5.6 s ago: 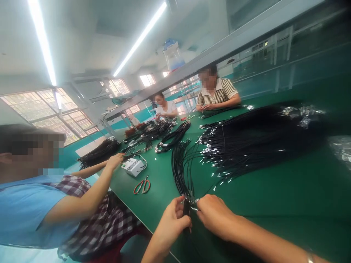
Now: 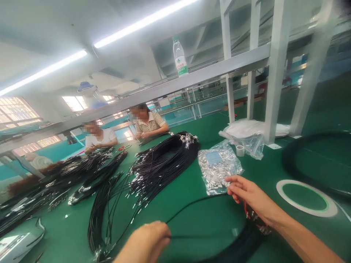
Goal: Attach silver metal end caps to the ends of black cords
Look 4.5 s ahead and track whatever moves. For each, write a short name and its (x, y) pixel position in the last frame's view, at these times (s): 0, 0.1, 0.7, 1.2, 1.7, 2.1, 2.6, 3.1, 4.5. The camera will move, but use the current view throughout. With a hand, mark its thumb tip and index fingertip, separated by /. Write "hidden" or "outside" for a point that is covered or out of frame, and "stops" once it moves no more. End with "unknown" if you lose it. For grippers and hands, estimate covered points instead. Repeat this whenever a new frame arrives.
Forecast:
black cord: (178, 237) (150, 213) (211, 198) (206, 201) (206, 205) (205, 207) (194, 209) (188, 203) (190, 204)
silver metal end cap: (227, 183) (228, 184) (234, 183) (232, 188) (230, 193) (227, 193) (228, 192) (213, 195) hidden
left hand: (161, 230)/(163, 240) (156, 216)/(157, 226) (215, 199)/(222, 203) (212, 205)/(221, 209) (212, 207)/(220, 210) (211, 205)/(219, 210) (199, 196)/(207, 204) (192, 192)/(198, 200) (193, 195)/(200, 201)
right hand: (228, 186)/(225, 184) (227, 185)/(226, 184) (237, 180)/(234, 182) (229, 184)/(231, 189) (225, 192)/(227, 191) (227, 188)/(228, 193) (224, 190)/(226, 192) (215, 191)/(216, 194) (213, 197)/(211, 197)

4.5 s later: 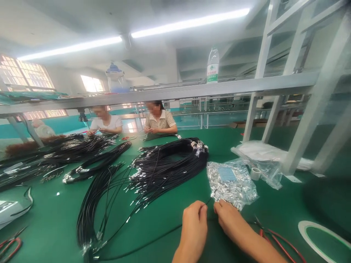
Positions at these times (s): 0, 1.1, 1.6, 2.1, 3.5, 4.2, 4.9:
black cord: (197, 216) (210, 217) (212, 218) (213, 219) (211, 224) (210, 226) (215, 222)
silver metal end cap: hidden (228, 205) (243, 198) (240, 204) (241, 209) (242, 216) (244, 213)
left hand: (203, 207)/(210, 216) (215, 214)/(222, 224) (217, 216)/(224, 226) (218, 217)/(225, 228) (219, 221)/(226, 230) (218, 225)/(225, 231) (220, 227)/(228, 230)
right hand: (221, 214)/(217, 214) (229, 205)/(227, 210) (248, 196)/(244, 199) (242, 202)/(240, 203) (245, 208)/(240, 209) (240, 216)/(241, 219) (233, 215)/(232, 218)

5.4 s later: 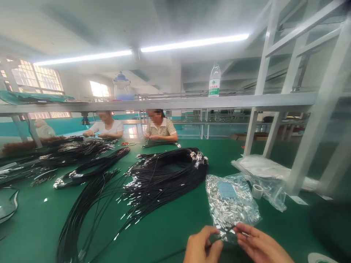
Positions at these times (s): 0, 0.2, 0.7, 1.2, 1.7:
black cord: (214, 240) (215, 241) (213, 243) (212, 248) (214, 250)
silver metal end cap: (234, 230) (237, 229) (240, 234) (227, 244) (228, 245)
left hand: (216, 244)/(220, 236) (215, 242)/(221, 243) (217, 244)/(227, 251) (218, 248)/(228, 256) (221, 249)/outside
right hand: (243, 231)/(237, 225) (245, 228)/(237, 223) (245, 224)/(237, 219) (242, 230)/(233, 223) (239, 229)/(233, 218)

